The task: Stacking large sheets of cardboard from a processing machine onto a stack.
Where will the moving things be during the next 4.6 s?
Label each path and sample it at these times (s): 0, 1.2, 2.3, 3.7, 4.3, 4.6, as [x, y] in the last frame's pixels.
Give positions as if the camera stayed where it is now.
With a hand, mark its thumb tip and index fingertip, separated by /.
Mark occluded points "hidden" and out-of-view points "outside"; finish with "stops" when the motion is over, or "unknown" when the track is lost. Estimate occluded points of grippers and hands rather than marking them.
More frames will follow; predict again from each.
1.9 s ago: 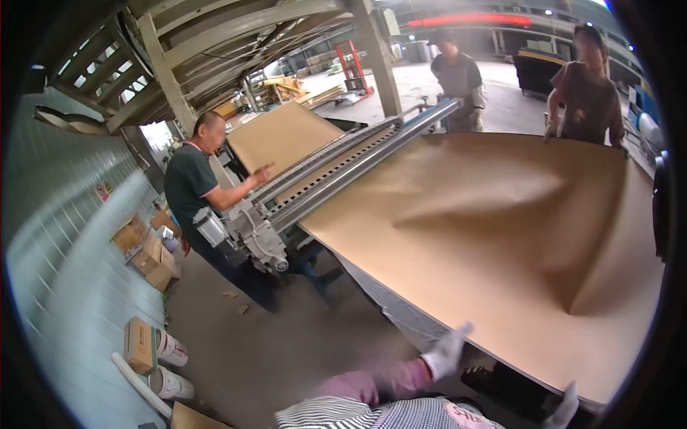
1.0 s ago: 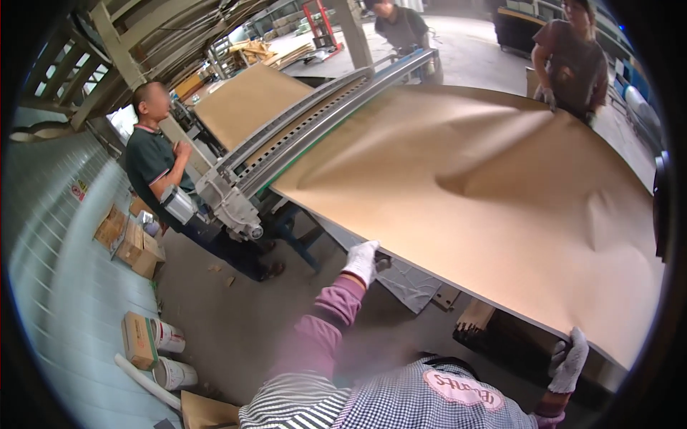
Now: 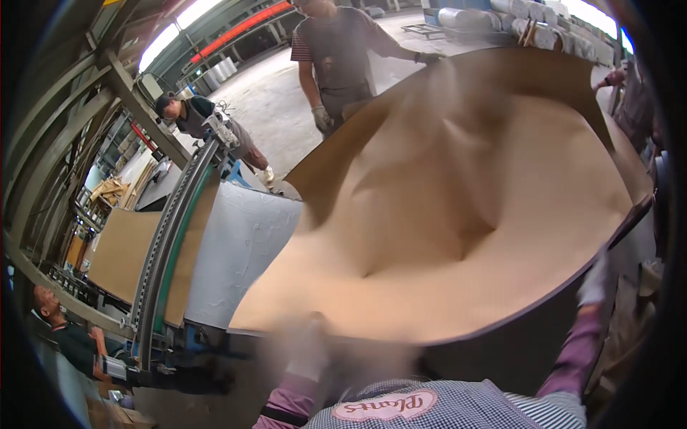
large brown cardboard sheet: [451, 204] [440, 185] stops
large brown cardboard sheet: [191, 247] [191, 247] [243, 292] [271, 231] [259, 245] [243, 246]
left hand: [313, 324]/[317, 325] [300, 341]/[298, 343] [238, 334]/[239, 332] [286, 316]/[292, 296] [366, 352]/[363, 340] [244, 336]/[265, 337]
right hand: [599, 248]/[590, 245] [474, 325]/[471, 325] [340, 325]/[342, 323] [488, 257]/[481, 252] [383, 319]/[373, 324] [467, 296]/[468, 306]

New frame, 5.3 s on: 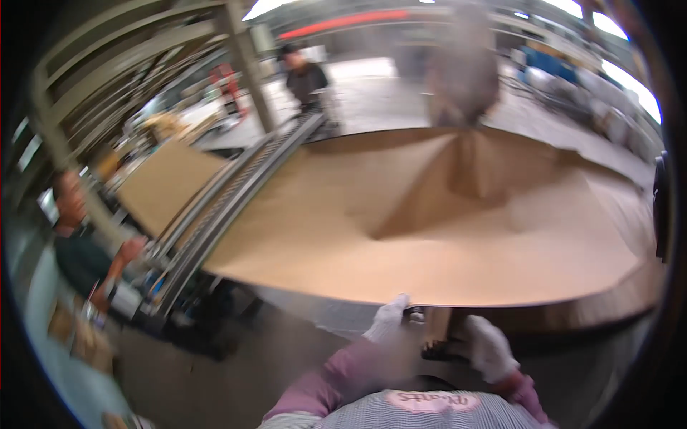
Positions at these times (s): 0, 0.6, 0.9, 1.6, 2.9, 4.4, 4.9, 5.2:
large brown cardboard sheet: [429, 214] [450, 220] [445, 225] [569, 231] [592, 208] stops
large brown cardboard sheet: hidden hidden hidden [302, 210] [302, 210] [381, 203] [418, 195] [432, 214]
left hand: [404, 296]/[412, 302] [344, 295]/[345, 297] [322, 294]/[322, 296] [364, 305]/[367, 305] [290, 329]/[277, 337] [388, 318]/[396, 279] [444, 288]/[446, 278] [508, 337]/[512, 302]
right hand: [477, 327]/[472, 324] [526, 300]/[513, 308] [521, 293]/[510, 303] unknown

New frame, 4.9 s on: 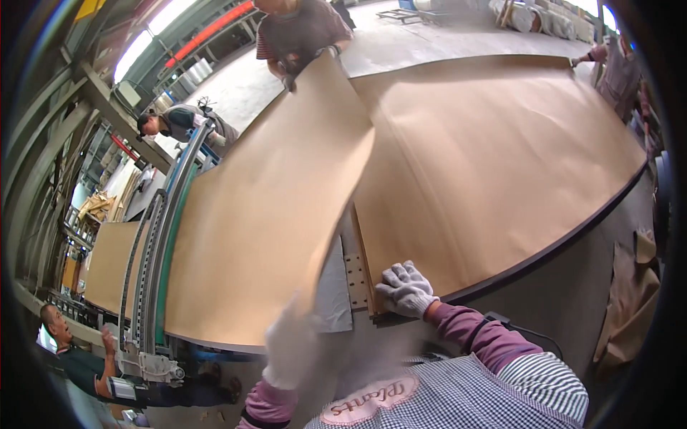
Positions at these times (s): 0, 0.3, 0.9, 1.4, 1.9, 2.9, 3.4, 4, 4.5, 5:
large brown cardboard sheet: [268, 209] [285, 228] [272, 244] [262, 235] [262, 242] [336, 201] [342, 204] [413, 185] [413, 189] [408, 208]
large brown cardboard sheet: hidden hidden hidden hidden hidden hidden [174, 277] [174, 277] [174, 277] [213, 297]
left hand: [307, 317]/[307, 304] [419, 343]/[414, 299] [284, 341]/[295, 345] [296, 325]/[309, 337] [259, 316]/[268, 319] [257, 327]/[262, 323] [246, 327]/[255, 326] [327, 315]/[334, 314] [306, 347]/[308, 347] [221, 343]/[224, 347]
right hand: [387, 304]/[384, 285] [396, 315]/[402, 305] [527, 255]/[521, 262] [460, 297]/[450, 297] [421, 283]/[416, 288] [382, 307]/[377, 321] [513, 216]/[508, 221] [482, 276]/[481, 275] [523, 259]/[521, 265] [372, 387]/[378, 388]

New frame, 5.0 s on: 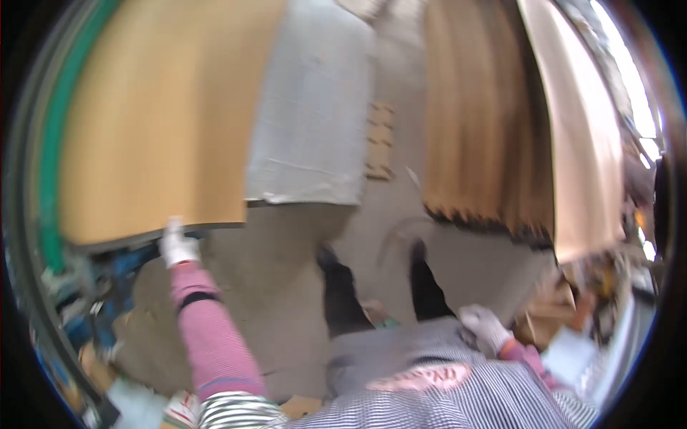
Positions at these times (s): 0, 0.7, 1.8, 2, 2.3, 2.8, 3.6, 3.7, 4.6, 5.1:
large brown cardboard sheet: [166, 118] [311, 76] hidden [649, 190] [584, 176] [624, 145] hidden hidden hidden hidden
left hand: [174, 217]/[174, 220] [279, 257]/[277, 247] [584, 321]/[576, 317] [557, 362]/[598, 350] [562, 356]/[598, 341] [562, 312]/[598, 275] [392, 349]/[386, 314] [309, 321]/[329, 300] [238, 201]/[248, 191] [164, 185]/[169, 182]
right hand: [466, 320]/[463, 319] [490, 298]/[492, 300] [604, 286]/[595, 276] [637, 273]/[637, 271] [642, 282]/[651, 265] unknown

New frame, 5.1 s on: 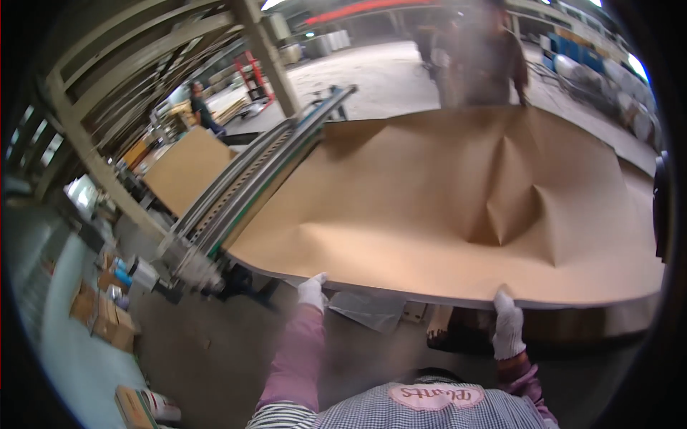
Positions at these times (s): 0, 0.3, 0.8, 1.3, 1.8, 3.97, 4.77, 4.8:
large brown cardboard sheet: [451, 209] [510, 230] [521, 282] [525, 237] [547, 220] [618, 202] stops
large brown cardboard sheet: hidden hidden [289, 200] [289, 200] [289, 200] [384, 200] [440, 196] [444, 196]
left hand: [319, 274]/[319, 275] [319, 274]/[317, 276] [428, 282]/[434, 284] [457, 291]/[456, 304] [450, 302]/[453, 315] [315, 281]/[319, 279] [359, 278]/[370, 288] [370, 272]/[381, 283]
right hand: [501, 290]/[489, 297] [606, 283]/[599, 289] [574, 397]/[566, 401] [592, 357]/[595, 346] [476, 325]/[476, 307] [387, 294]/[378, 292] [495, 311]/[487, 312] [496, 313]/[489, 313]

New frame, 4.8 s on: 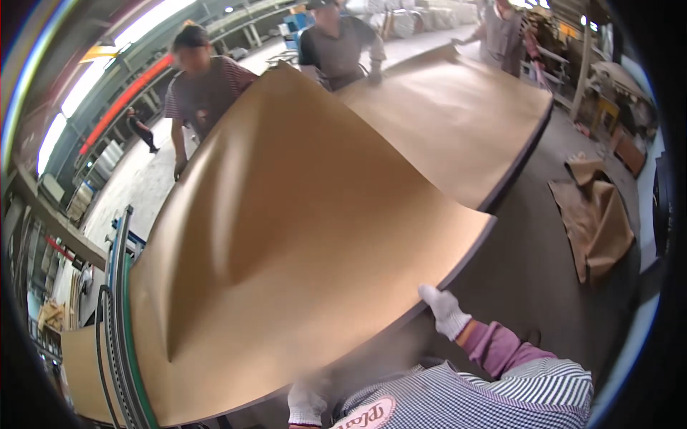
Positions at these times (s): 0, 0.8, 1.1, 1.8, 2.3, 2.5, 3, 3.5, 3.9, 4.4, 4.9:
large brown cardboard sheet: [295, 241] [307, 226] [321, 227] [288, 233] [304, 216] [345, 204] [361, 190] [302, 237] stops
large brown cardboard sheet: hidden hidden hidden hidden hidden [139, 355] [139, 355] [139, 355] [164, 384] [116, 369] [129, 351]
left hand: [300, 349]/[315, 347] [283, 372]/[294, 371] [289, 361]/[301, 359] [293, 370]/[297, 366] [230, 391]/[231, 390] [243, 388]/[245, 385] [325, 349]/[337, 348] [289, 406]/[295, 408] [215, 418]/[217, 423] [207, 416]/[212, 415] [202, 422]/[185, 414]
right hand: [421, 290]/[415, 293] [422, 289]/[411, 294] [377, 309]/[375, 319] [340, 338]/[339, 350] [408, 235]/[407, 248] [501, 158]/[497, 166] [428, 271]/[427, 276] [369, 387]/[373, 392] [333, 403]/[337, 404] [244, 377]/[247, 378] [223, 383]/[228, 376]

